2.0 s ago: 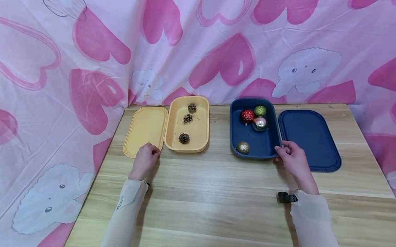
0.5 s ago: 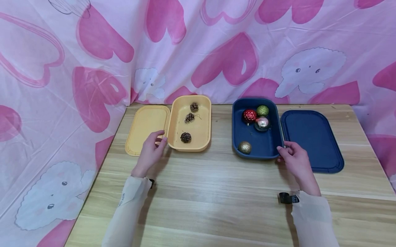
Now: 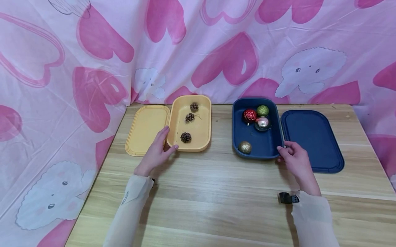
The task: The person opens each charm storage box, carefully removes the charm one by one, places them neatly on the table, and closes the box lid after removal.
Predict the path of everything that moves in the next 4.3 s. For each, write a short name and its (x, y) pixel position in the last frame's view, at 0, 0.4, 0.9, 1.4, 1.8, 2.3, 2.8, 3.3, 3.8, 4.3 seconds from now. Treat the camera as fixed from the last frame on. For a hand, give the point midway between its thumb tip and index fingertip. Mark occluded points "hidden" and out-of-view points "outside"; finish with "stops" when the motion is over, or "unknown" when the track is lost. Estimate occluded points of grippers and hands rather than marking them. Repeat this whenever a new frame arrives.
right hand: (284, 144) (284, 144) (283, 138) (249, 130) (214, 135) (191, 140) (187, 138) stops

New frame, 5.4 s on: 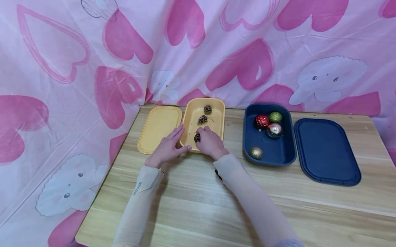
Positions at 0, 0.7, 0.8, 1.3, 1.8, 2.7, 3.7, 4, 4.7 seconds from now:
round dark pine cone: (197, 138) (198, 137) (198, 137) (199, 136) (199, 134) (202, 130) (205, 130) (205, 129) (203, 132)
right hand: (197, 138) (197, 137) (197, 137) (197, 137) (198, 134) (199, 130) (205, 127) (205, 129) (204, 132)

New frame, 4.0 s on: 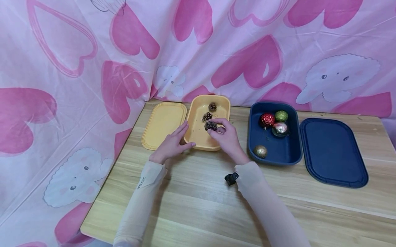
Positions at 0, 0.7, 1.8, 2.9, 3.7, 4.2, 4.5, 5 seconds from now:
round dark pine cone: (210, 126) (209, 130) (209, 138) (204, 153) (198, 161) (198, 162) (196, 163) (193, 166)
right hand: (210, 126) (209, 129) (210, 139) (204, 155) (198, 162) (198, 163) (197, 164) (197, 166)

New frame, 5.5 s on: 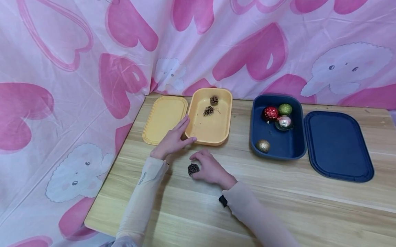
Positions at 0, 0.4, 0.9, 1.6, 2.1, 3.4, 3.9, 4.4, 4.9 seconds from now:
round dark pine cone: (193, 169) (196, 162) (196, 159) (195, 159) (194, 166) (198, 157) stops
right hand: (192, 168) (194, 165) (195, 159) stops

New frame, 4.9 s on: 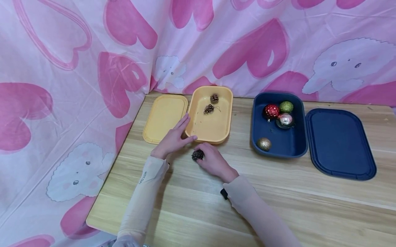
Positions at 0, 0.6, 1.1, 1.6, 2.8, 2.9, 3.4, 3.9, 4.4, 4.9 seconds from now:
right hand: (195, 157) (196, 156) (200, 153) (205, 140) (209, 115) (210, 114) (210, 112) (210, 113) stops

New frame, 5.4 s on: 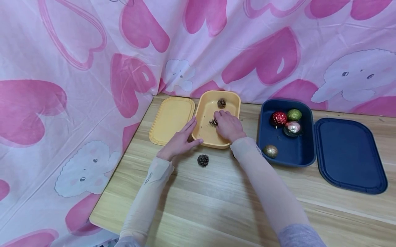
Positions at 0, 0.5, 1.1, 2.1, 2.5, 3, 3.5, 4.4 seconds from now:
pointed white-tipped pine cone: (213, 123) (214, 124) (213, 122) (215, 120) (217, 119) (219, 120) (219, 120) (227, 124)
right hand: (218, 122) (218, 124) (215, 122) (214, 120) (215, 119) (216, 120) (218, 121) (227, 125)

